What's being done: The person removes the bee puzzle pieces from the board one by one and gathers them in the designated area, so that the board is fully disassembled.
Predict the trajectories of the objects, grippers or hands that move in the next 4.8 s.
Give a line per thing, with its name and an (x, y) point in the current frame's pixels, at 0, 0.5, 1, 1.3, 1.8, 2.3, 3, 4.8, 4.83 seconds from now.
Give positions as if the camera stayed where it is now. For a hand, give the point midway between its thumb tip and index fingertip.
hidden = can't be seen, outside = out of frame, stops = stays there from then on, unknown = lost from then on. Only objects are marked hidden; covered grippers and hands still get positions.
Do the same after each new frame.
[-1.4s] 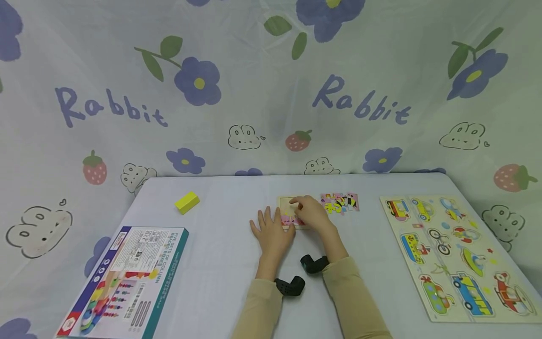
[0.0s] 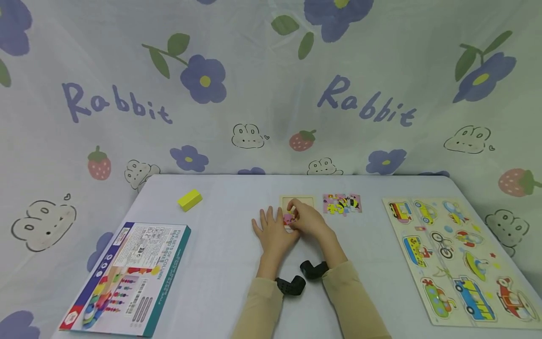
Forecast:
pink corner puzzle piece: (289, 218) (300, 216) (329, 214) (330, 217) (330, 219) hidden hidden (330, 219) (330, 219)
pink and white edge puzzle piece: (299, 220) (299, 220) (299, 220) (299, 220) (299, 220) (299, 220) (299, 221) (345, 214) (345, 214)
right hand: (284, 220) (297, 212) (327, 213) (329, 219) (329, 220) (310, 218) (297, 224) (349, 212) (349, 212)

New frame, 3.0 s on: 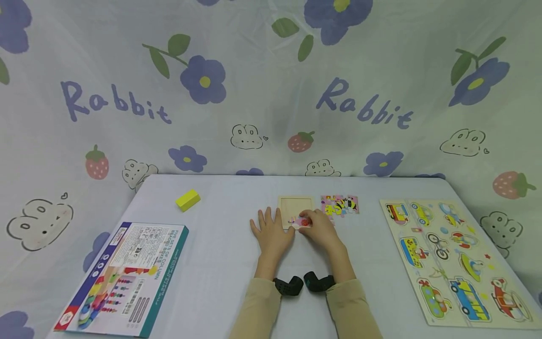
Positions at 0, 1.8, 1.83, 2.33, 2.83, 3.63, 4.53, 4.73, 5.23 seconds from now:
pink and white edge puzzle piece: (297, 222) (343, 215) (343, 215) (342, 219) stops
pink puzzle piece with red flower: (307, 221) (307, 221) (307, 221) (307, 221) (307, 221) (307, 221) (308, 223) (308, 222) (352, 209)
right hand: (295, 225) (346, 213) (347, 213) (346, 218) (339, 213) (304, 220) (301, 224) (301, 223) (341, 207)

